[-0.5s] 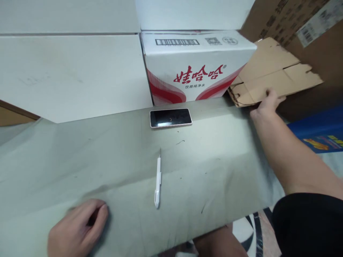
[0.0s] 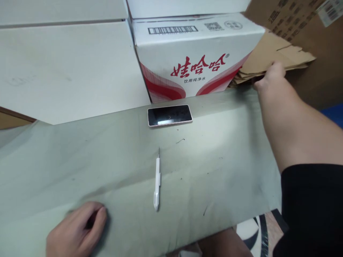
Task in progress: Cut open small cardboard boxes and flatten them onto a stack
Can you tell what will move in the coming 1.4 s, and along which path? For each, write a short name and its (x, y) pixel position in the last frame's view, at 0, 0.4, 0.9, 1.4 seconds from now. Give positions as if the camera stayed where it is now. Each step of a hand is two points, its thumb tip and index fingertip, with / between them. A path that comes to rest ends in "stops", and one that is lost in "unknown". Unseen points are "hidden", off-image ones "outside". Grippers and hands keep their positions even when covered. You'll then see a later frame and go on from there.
flattened brown cardboard box: (274, 56) (253, 73) stops
left hand: (102, 209)/(104, 217) (102, 209)/(102, 218) (79, 211)/(63, 236) outside
right hand: (270, 65)/(262, 57) (231, 86)/(232, 97) (111, 192)/(118, 197) outside

